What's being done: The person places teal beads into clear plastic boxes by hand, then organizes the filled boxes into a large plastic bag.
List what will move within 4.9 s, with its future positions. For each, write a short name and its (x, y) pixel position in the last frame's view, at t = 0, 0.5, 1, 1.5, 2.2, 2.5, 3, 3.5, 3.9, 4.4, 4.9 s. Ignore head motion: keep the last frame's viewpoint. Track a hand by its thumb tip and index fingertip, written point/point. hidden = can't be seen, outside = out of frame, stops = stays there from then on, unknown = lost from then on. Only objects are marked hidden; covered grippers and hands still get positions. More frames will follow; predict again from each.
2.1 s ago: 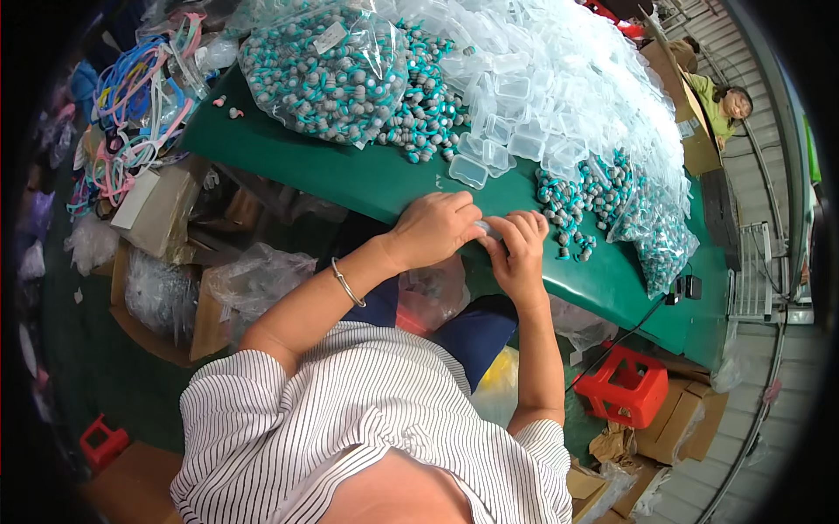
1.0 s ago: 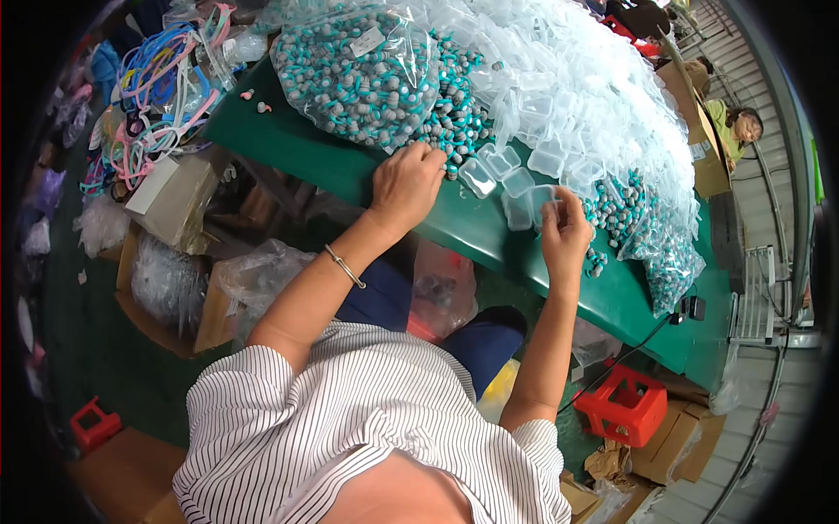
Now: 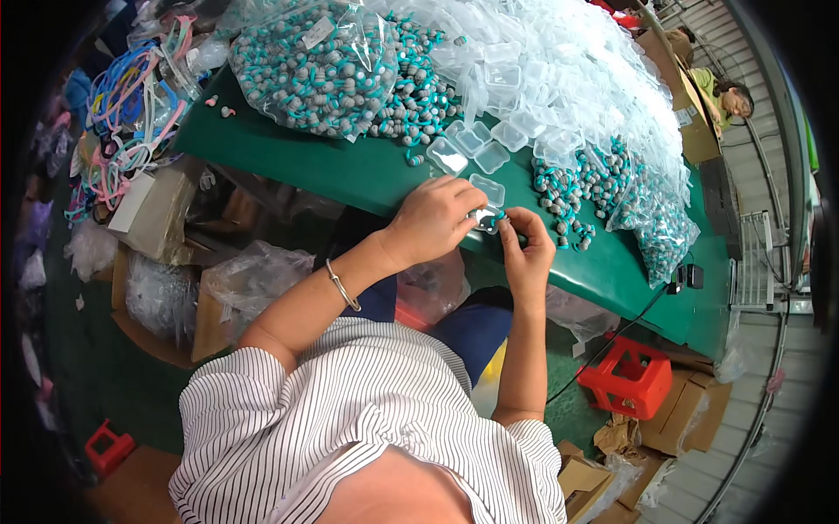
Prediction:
clear plastic box: (486, 204) (487, 197) (487, 197) (485, 200) (489, 216) (480, 221) (454, 285) hidden hidden hidden hidden
clear plastic box: (454, 149) (454, 149) (454, 149) (454, 149) (454, 149) (454, 149) (451, 148) (471, 201) (474, 218) stops
teal and grey bead: (414, 159) (414, 159) (414, 159) (414, 159) (414, 159) (414, 159) (414, 159) (429, 173) (443, 189) (461, 210) (480, 233)
left hand: (474, 220)/(476, 204) (486, 226)/(497, 210) (477, 224)/(485, 213) (471, 228)/(481, 199) (476, 230)/(490, 189) (471, 225)/(467, 211) (456, 283)/(449, 272) (423, 175)/(426, 166) (438, 190)/(442, 181) (457, 182)/(463, 175) (472, 231)/(476, 222)
right hand: (499, 224)/(505, 213) (497, 221)/(498, 212) (485, 231)/(488, 216) (494, 224)/(500, 206) (491, 237)/(507, 211) (479, 229)/(487, 211) (448, 161)/(480, 125) (489, 223)/(483, 207) (546, 196)/(551, 185) (533, 207)/(536, 198) (493, 232)/(496, 224)

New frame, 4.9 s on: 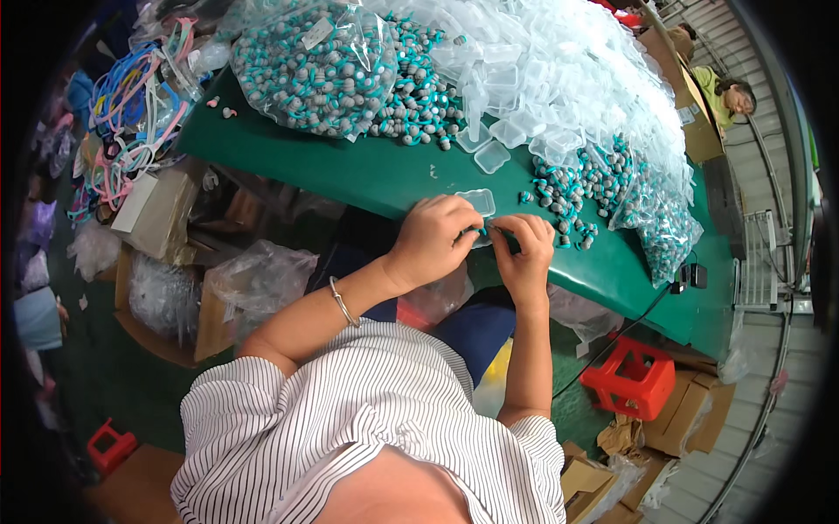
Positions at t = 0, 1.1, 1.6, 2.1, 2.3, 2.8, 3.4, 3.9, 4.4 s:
clear plastic box: (477, 216) (481, 209) (475, 216) (470, 284) hidden hidden hidden hidden hidden
clear plastic box: (485, 151) (485, 151) (485, 151) (496, 145) (489, 141) (475, 180) (474, 200) stops
left hand: (472, 230)/(476, 221) (469, 220)/(472, 194) (477, 214)/(462, 205) (475, 287)/(464, 270) (463, 291)/(454, 277) (458, 147)/(454, 143) (467, 142)/(465, 140) (471, 172)/(468, 166) (460, 179)/(462, 176)
right hand: (493, 231)/(497, 223) (484, 222)/(485, 196) (476, 216)/(481, 197) (500, 162)/(505, 152) (498, 155)/(503, 149) (478, 192)/(478, 183) (541, 189)/(550, 177) (537, 197)/(545, 187) (529, 203)/(530, 190)

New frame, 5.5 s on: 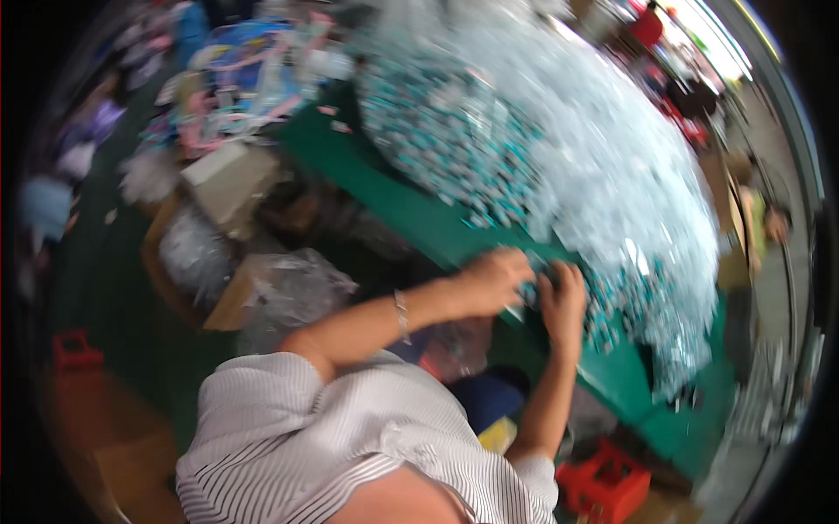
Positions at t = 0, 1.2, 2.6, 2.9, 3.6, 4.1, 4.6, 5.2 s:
clear plastic box: hidden hidden (548, 274) (543, 283) (533, 293) stops
teal and grey bead: hidden hidden hidden (488, 220) (503, 269) (502, 269) (510, 285) hidden
left hand: (516, 302)/(529, 279) (542, 295)/(536, 284) (480, 292)/(489, 283) (475, 226)/(483, 218) (501, 274)/(502, 263) (501, 271)/(502, 265) (511, 290)/(512, 282) (524, 303)/(533, 280)
right hand: (545, 280)/(554, 264) (543, 299)/(550, 285) (547, 282)/(553, 271) (537, 303)/(540, 292) (571, 303)/(575, 296) (584, 311)/(590, 304) (556, 314)/(559, 308) (541, 310)/(540, 300)

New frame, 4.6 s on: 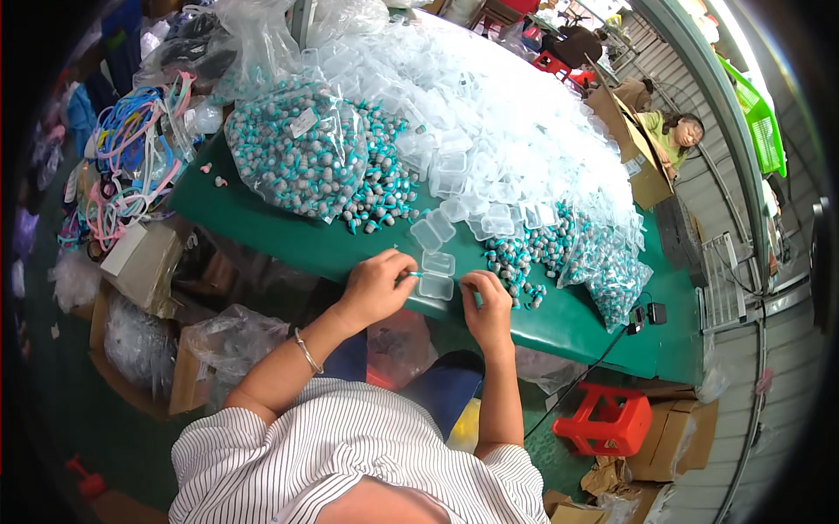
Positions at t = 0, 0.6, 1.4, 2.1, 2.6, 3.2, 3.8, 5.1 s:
clear plastic box: (437, 275) (442, 270) (448, 286) (438, 335) hidden hidden hidden hidden
clear plastic box: (433, 229) (433, 229) (433, 229) (432, 229) (461, 244) (451, 280) (451, 280) (455, 289)
left hand: (414, 278)/(412, 270) (433, 285)/(433, 261) (435, 299)/(440, 265) (431, 343)/(422, 331) (386, 247)/(386, 232) (375, 232)/(377, 222) (435, 271)/(437, 261) (444, 306)/(452, 262)
right hand: (469, 285)/(468, 278) (451, 287)/(445, 277) (459, 287)/(459, 271) (433, 246)/(452, 224) (467, 250)/(469, 242) (495, 263)/(502, 253) (475, 281)/(479, 274) (467, 285)/(474, 269)

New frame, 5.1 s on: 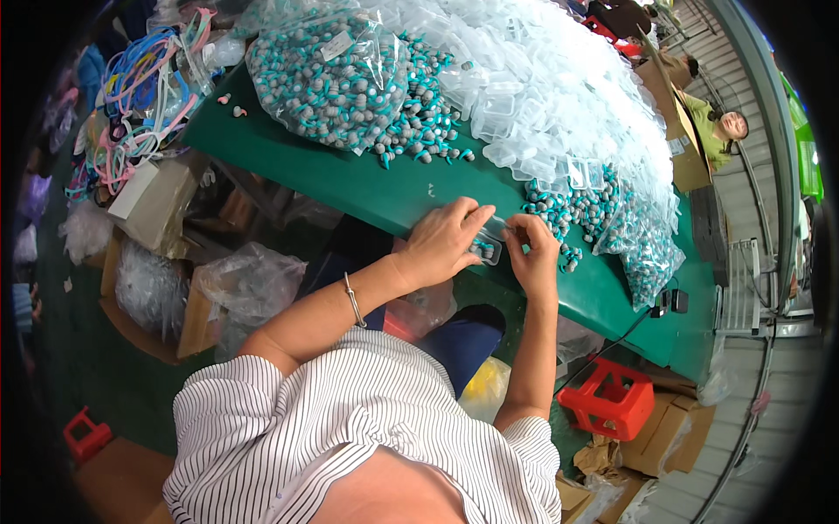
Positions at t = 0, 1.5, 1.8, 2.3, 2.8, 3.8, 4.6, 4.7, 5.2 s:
clear plastic box: hidden (481, 199) (477, 203) (484, 214) (486, 219) (509, 212) (502, 182) (495, 181) (477, 219)
clear plastic box: hidden hidden hidden hidden hidden hidden (510, 226) (505, 230) (516, 252)
left hand: (476, 258)/(490, 211) (484, 177)/(495, 171) (484, 180)/(497, 171) (488, 196)/(504, 184) (484, 194)/(499, 184) (514, 201)/(525, 185) (498, 187)/(501, 168) (499, 189)/(499, 165) (468, 187)/(468, 181)
right hand: (502, 237)/(511, 221) (493, 212)/(507, 200) (473, 220)/(496, 191) (472, 224)/(495, 192) (473, 228)/(493, 196) (489, 235)/(516, 208) (510, 215)/(526, 210) (509, 223)/(525, 218) (510, 242)/(516, 243)

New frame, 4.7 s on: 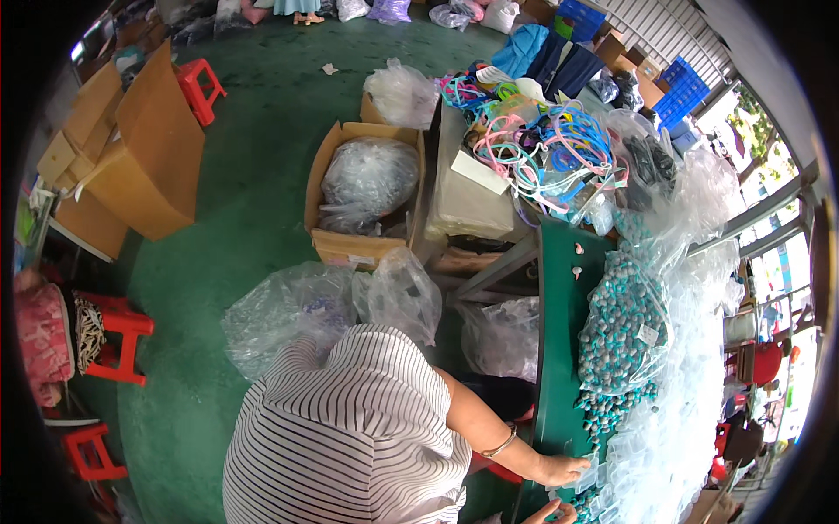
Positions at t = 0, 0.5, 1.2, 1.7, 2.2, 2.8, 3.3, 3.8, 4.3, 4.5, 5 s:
clear plastic box: (585, 477) (559, 483) (559, 483) (559, 483) (559, 483) (559, 483) (559, 483) (560, 480) (555, 481) (553, 485) (517, 500)
clear plastic box: (557, 502) (541, 516) (553, 508) stops
left hand: (575, 481)/(590, 470) (570, 462)/(575, 460) (585, 448)/(587, 449) (566, 450)/(572, 451) (567, 454)/(573, 452) (566, 462)/(570, 461) (550, 471)/(559, 470) (544, 472)/(559, 468) (538, 474)/(571, 471) (541, 475)/(562, 472) (505, 495)/(513, 486)
right hand: (559, 501)/(565, 508) (541, 508)/(542, 512) (532, 508)/(540, 510) (565, 513)/(575, 511) (572, 509)/(575, 514) (572, 511)/(576, 517) (549, 497)/(559, 495) (555, 493)/(563, 490) (552, 489)/(566, 490) (543, 486)/(559, 485) (543, 514)/(556, 512)

